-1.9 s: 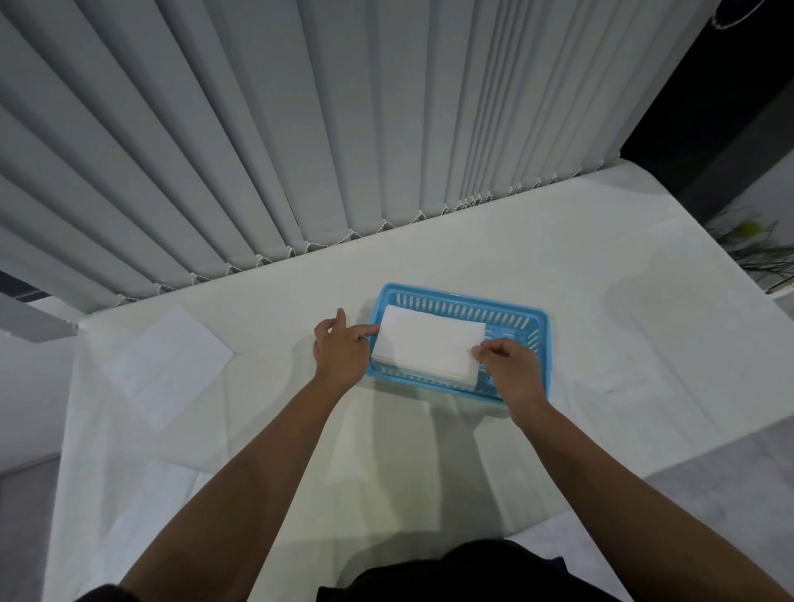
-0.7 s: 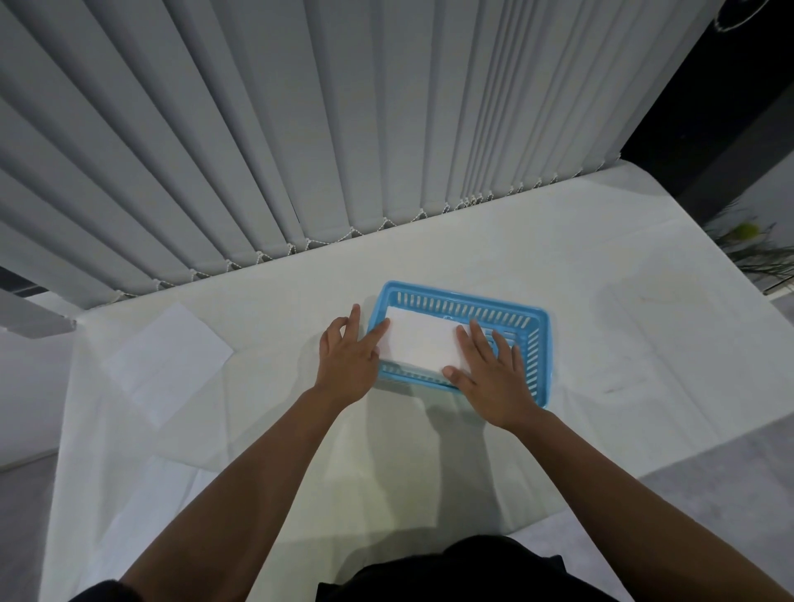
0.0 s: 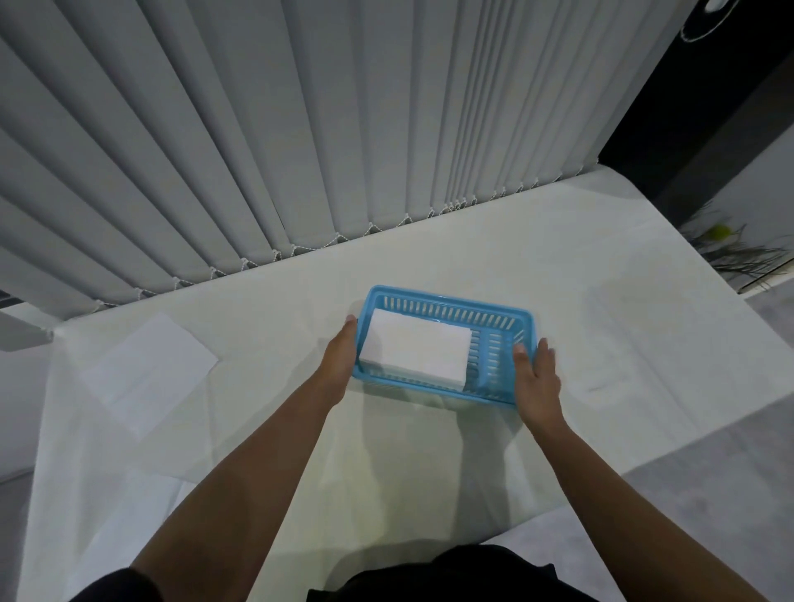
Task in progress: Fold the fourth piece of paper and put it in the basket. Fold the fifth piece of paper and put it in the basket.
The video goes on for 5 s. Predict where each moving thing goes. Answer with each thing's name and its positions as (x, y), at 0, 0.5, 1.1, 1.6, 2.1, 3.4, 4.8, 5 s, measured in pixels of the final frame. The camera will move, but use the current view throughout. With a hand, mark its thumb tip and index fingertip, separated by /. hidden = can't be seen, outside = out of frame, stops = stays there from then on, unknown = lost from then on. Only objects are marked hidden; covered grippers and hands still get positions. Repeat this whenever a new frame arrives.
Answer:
blue plastic basket: (444, 346) (391, 351) (295, 398) (284, 406) (292, 407) stops
white paper sheet: (416, 346) (362, 354) (263, 397) (254, 407) stops
white paper sheet: (136, 526) (136, 526) (136, 526) (136, 526) (136, 526) (114, 581) (52, 484) (73, 471)
left hand: (353, 316)/(374, 329) (296, 328)/(322, 339) (191, 369)/(217, 374) (162, 390)/(190, 390) (101, 494)/(79, 471) (87, 601)/(97, 586) (71, 507)/(79, 481) (57, 485)/(77, 477)
right hand: (517, 346)/(541, 340) (454, 345)/(479, 333) (356, 399)/(393, 384) (324, 423)/(366, 393) (163, 472)/(157, 438) (163, 529)/(158, 526) (93, 495)/(109, 502) (119, 468)/(130, 483)

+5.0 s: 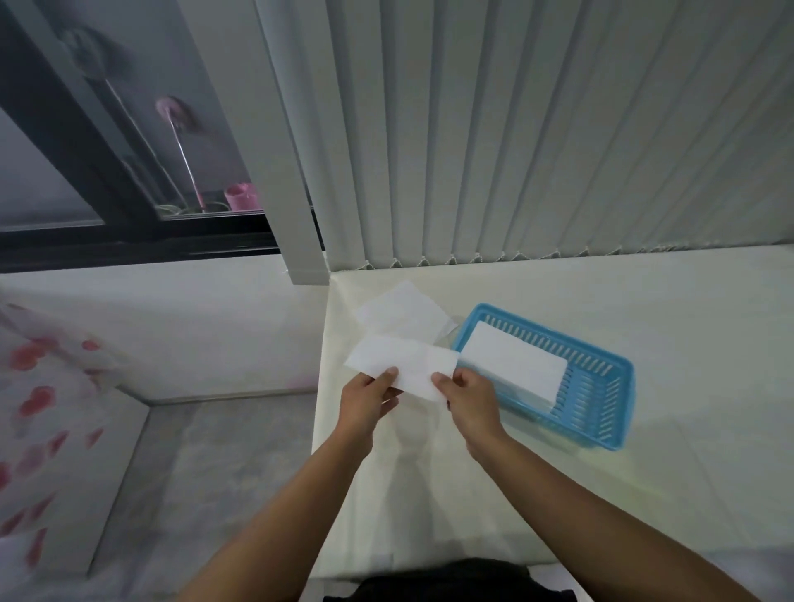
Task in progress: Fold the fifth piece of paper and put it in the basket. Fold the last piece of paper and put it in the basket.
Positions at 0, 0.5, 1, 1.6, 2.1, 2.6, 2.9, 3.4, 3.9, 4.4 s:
white paper sheet: (402, 365) (505, 342) (516, 363) (513, 361) (512, 360) (509, 361) (503, 352) (500, 357) stops
left hand: (392, 371)/(395, 372) (454, 327)/(456, 344) (450, 334)/(461, 333) (444, 336)/(461, 335) (456, 337)/(464, 323) (494, 359)/(482, 322) (471, 329)/(454, 301) (385, 312)/(368, 294) (370, 317)/(363, 295) (384, 309)/(389, 308)
right hand: (436, 371)/(438, 387) (544, 361)/(544, 368) (563, 377)/(562, 382) (558, 371)/(556, 384) (553, 367)/(574, 350) (521, 376)/(541, 350) (512, 355)/(529, 329) (425, 300)/(429, 280) (404, 297)/(402, 279) (423, 291)/(419, 296)

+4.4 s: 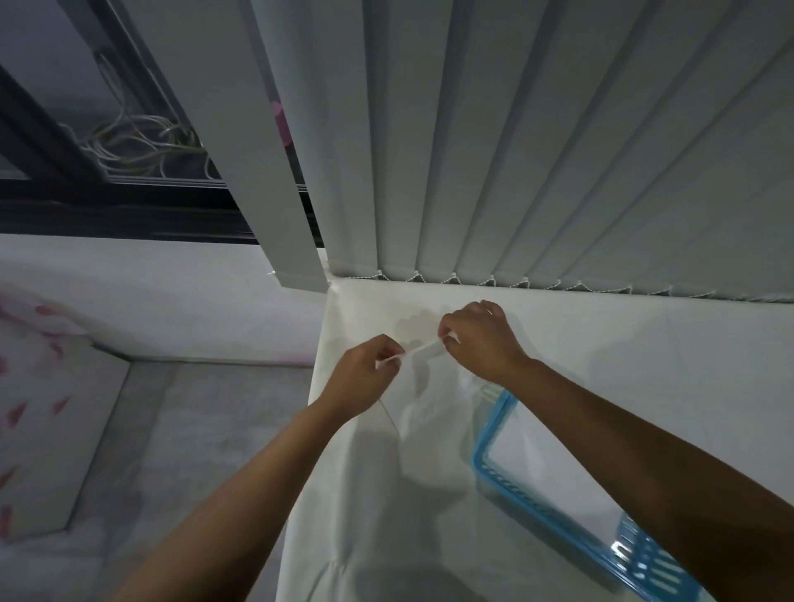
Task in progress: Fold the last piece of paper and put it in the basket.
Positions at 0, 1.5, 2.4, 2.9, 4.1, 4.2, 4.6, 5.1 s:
white paper sheet: (424, 376) (440, 438) (583, 490) (583, 489) (568, 475) (567, 475) (568, 477) (575, 486)
left hand: (396, 359)/(402, 358) (426, 431)/(427, 425) (508, 427)/(508, 438) (476, 412)/(496, 403) (473, 414)/(495, 405) (471, 415)/(494, 405) (474, 415)/(496, 398) (556, 460)/(560, 410)
right hand: (449, 332)/(443, 336) (468, 427)/(450, 446) (618, 500)/(622, 522) (635, 509)/(644, 536) (622, 491)/(625, 494) (620, 491)/(625, 494) (626, 490)/(632, 501) (561, 513)/(602, 448)

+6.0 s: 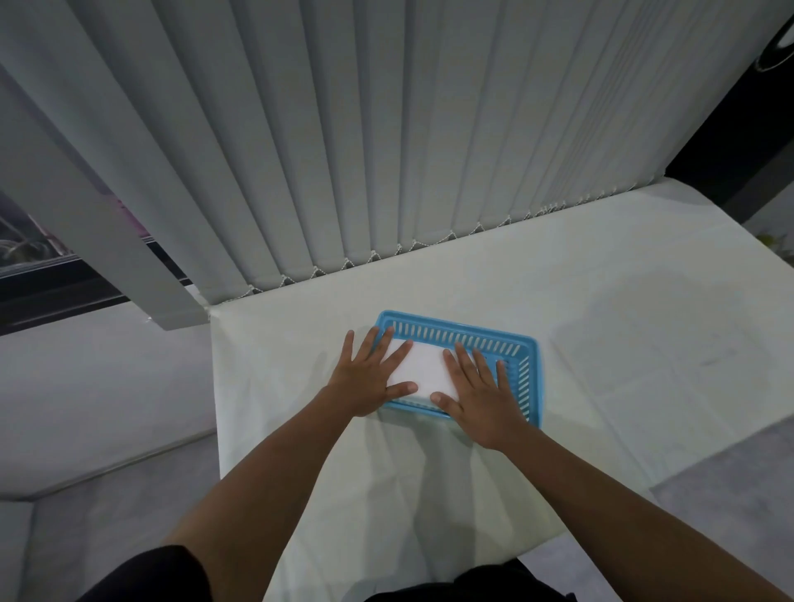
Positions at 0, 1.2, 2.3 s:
blue plastic basket: (455, 369) (494, 332) (638, 216)
white paper sheet: (424, 370) (472, 332) (631, 218)
left hand: (413, 383)/(405, 337) (414, 296)/(432, 310) (611, 192)/(583, 218)
right hand: (437, 392)/(450, 350) (553, 324)/(571, 321) (674, 189)/(672, 197)

